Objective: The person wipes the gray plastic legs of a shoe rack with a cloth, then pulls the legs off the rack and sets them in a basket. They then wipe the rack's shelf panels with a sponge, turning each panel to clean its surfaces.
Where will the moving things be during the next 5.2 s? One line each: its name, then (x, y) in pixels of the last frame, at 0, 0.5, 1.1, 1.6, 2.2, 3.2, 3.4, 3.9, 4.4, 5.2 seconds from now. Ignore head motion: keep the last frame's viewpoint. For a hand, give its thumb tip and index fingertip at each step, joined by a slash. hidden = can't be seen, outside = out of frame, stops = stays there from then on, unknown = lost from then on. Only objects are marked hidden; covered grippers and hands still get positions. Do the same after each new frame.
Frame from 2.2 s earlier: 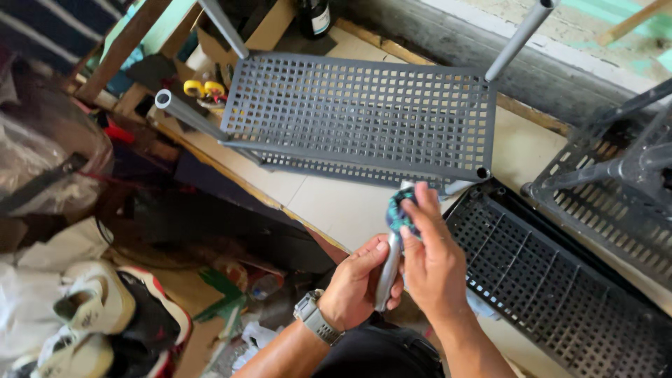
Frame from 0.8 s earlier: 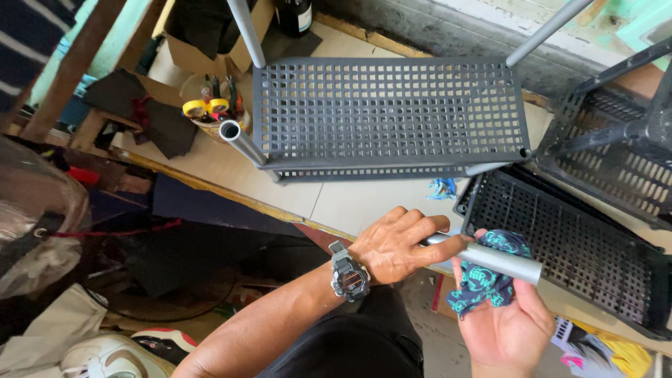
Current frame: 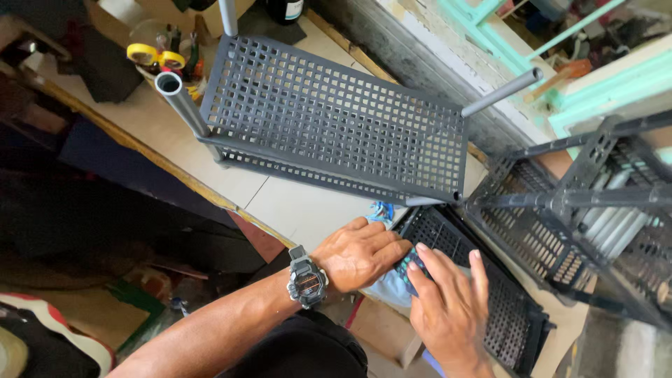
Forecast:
gray plastic leg tube: (399, 255) (423, 247) (432, 243) (439, 274) hidden (425, 229) (431, 246) (424, 281) (414, 265) (515, 209)
navy and teal patterned cloth: (411, 267) (438, 264) (468, 247) (440, 292) (439, 268) (440, 278) (476, 278) (445, 244) (445, 261) (480, 278)
left hand: (393, 264)/(409, 245) (401, 252)/(415, 237) (408, 244)/(418, 234) (418, 269)/(433, 261) (420, 265)/(427, 251) (422, 237)/(434, 237) (422, 235)/(443, 236) (423, 266)/(431, 289) (407, 256)/(424, 254) (495, 227)/(502, 200)
right hand: (417, 278)/(414, 265) (456, 274)/(455, 259) (480, 255)/(486, 235) (436, 300)/(438, 304) (443, 288)/(456, 258) (450, 283)/(441, 267) (482, 286)/(478, 263) (459, 242)/(458, 224) (448, 266)/(454, 252) (532, 214)/(557, 184)

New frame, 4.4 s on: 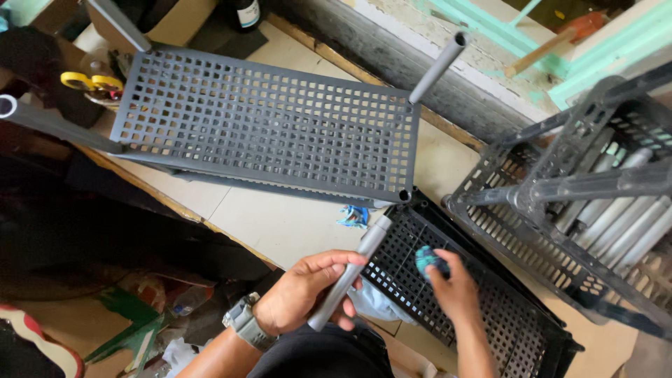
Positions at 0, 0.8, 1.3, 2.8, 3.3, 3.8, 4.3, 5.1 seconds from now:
gray plastic leg tube: (351, 273) (446, 200) (443, 169) (437, 180) (438, 180) (436, 175) (426, 171) (428, 173)
navy and teal patterned cloth: (429, 261) (420, 277) stops
left hand: (340, 262)/(365, 259) (433, 223)/(439, 190) (432, 189)/(439, 160) (430, 195)/(425, 168) (425, 199)/(423, 173) (432, 194)/(416, 176) (417, 191)/(416, 169) (425, 189)/(423, 166)
right hand: (430, 267)/(439, 250) (458, 205)/(481, 165) (443, 181)/(455, 148) (438, 184)/(437, 150) (436, 185)/(443, 160) (434, 177)/(453, 161) (428, 178)/(440, 168) (431, 179)/(447, 171)

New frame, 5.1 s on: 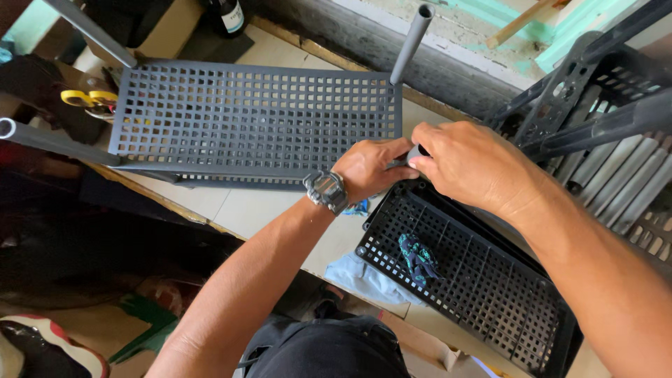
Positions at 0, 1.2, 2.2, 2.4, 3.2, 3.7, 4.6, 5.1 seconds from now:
gray plastic leg tube: (413, 156) (411, 164) (422, 164) (424, 170) (356, 191) (371, 177) (344, 179) (344, 179)
navy and teal patterned cloth: (418, 258) (418, 258) (418, 258) (418, 258) (418, 258) (418, 258) (409, 248) (354, 247)
gray plastic shoe rack: (257, 122) (257, 122) (278, 131) (284, 135) (244, 121) (234, 118) stops
left hand: (414, 174)/(411, 151) (385, 192)/(392, 151) (292, 203)/(293, 172) (253, 202)/(255, 172) (190, 162)/(212, 144) (184, 168)/(209, 147) (338, 259)/(339, 243) (344, 249)/(349, 243)
right hand: (415, 162)/(431, 153) (422, 169)/(417, 154) (408, 179)/(434, 143) (392, 173)/(411, 149) (335, 187)/(356, 166) (345, 179)/(361, 157) (404, 264)/(421, 248) (349, 269)/(353, 249)

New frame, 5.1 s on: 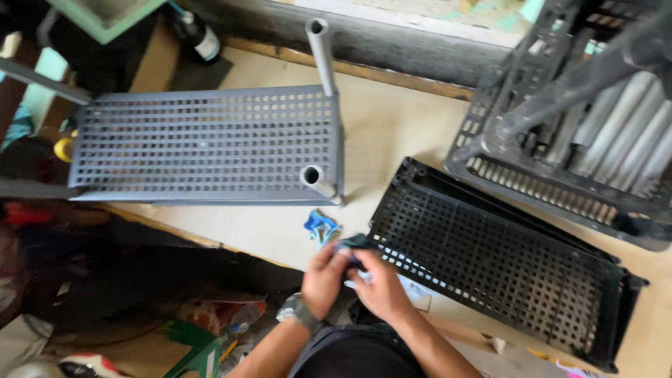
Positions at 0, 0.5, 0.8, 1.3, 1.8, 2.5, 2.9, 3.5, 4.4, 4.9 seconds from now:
navy and teal patterned cloth: (353, 250) (332, 235) (326, 227) (347, 252) (332, 245) (333, 222) stops
blue and white sponge: (320, 226) (320, 226) (320, 226) (320, 226) (315, 230) (298, 232) (400, 248) (458, 282) (315, 308) (341, 367)
black perforated shelf panel: (494, 268) (494, 268) (494, 268) (494, 268) (494, 268) (494, 268) (494, 268) (502, 266) outside outside
left hand: (346, 253)/(352, 245) (335, 253)/(323, 232) (371, 232)/(363, 224) (344, 228)/(344, 225) (317, 232)/(317, 220) (281, 236)/(283, 236) (344, 239)/(339, 234) (388, 227)/(384, 233) (295, 319)/(315, 300) (254, 345)/(286, 324)
right hand: (353, 274)/(354, 252) (399, 271)/(404, 258) (422, 292)/(426, 283) (333, 278)/(333, 263) (337, 257)/(343, 250) (309, 236)/(303, 224) (394, 253)/(392, 241) (451, 293)/(456, 284) (348, 309)/(346, 293) (392, 338)/(385, 325)

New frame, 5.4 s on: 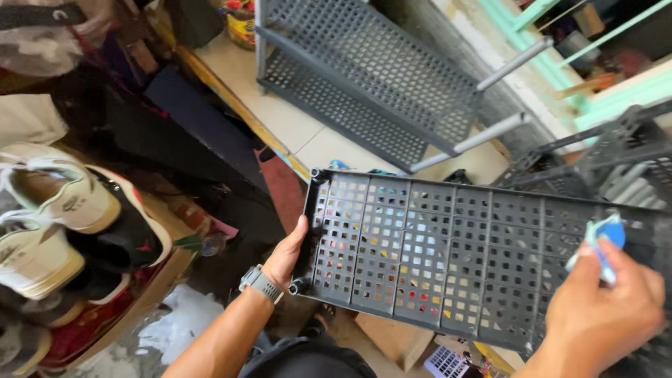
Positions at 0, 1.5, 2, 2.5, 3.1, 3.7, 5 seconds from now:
blue and white sponge: (601, 244) (371, 173) (380, 172) (336, 176) (494, 194) (406, 178) (298, 232)
black perforated shelf panel: (478, 262) (497, 270) (485, 262) (482, 261) (470, 259) (466, 249) (462, 242)
left hand: (304, 218)/(337, 233) (334, 195)/(365, 213) (317, 189)/(352, 202) (317, 193)/(347, 200) (314, 190)/(345, 193) (297, 183)/(330, 188) (299, 177)/(326, 178)
right hand: (585, 270)/(594, 255) (376, 179)/(374, 175) (405, 191)/(403, 182) (355, 201)/(347, 195) (492, 203)/(489, 199) (417, 198)/(407, 182) (305, 254)/(299, 248)

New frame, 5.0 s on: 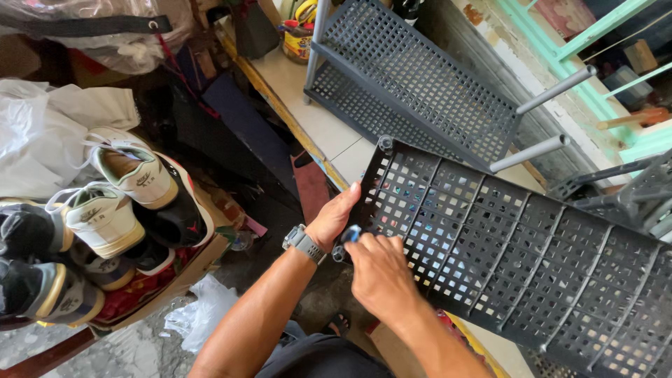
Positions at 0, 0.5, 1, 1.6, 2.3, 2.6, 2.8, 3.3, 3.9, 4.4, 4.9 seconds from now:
blue and white sponge: (351, 234) (375, 216) (429, 267) (356, 223) (501, 170) (449, 194) (386, 242) (545, 227) (369, 260) (359, 290) (394, 246)
black perforated shelf panel: (514, 257) (513, 248) (511, 224) (519, 230) (536, 203) (527, 217) (521, 217) (517, 186) (518, 194) (510, 180) (498, 176)
left hand: (354, 186)/(376, 190) (361, 183)/(382, 189) (343, 182)/(362, 175) (351, 188)/(380, 196) (356, 198)/(368, 181) (358, 203)/(371, 186) (357, 203)/(370, 189) (350, 205)/(360, 188) (354, 206)/(374, 199) stops
right hand: (356, 255)/(350, 249) (404, 231)/(390, 222) (449, 294)/(434, 280) (356, 246)/(356, 237) (485, 197)/(493, 172) (441, 216)/(437, 203) (389, 261)/(385, 253) (547, 253)/(536, 245) (388, 266)/(379, 257) (385, 262)/(373, 268) (386, 271)/(387, 262)

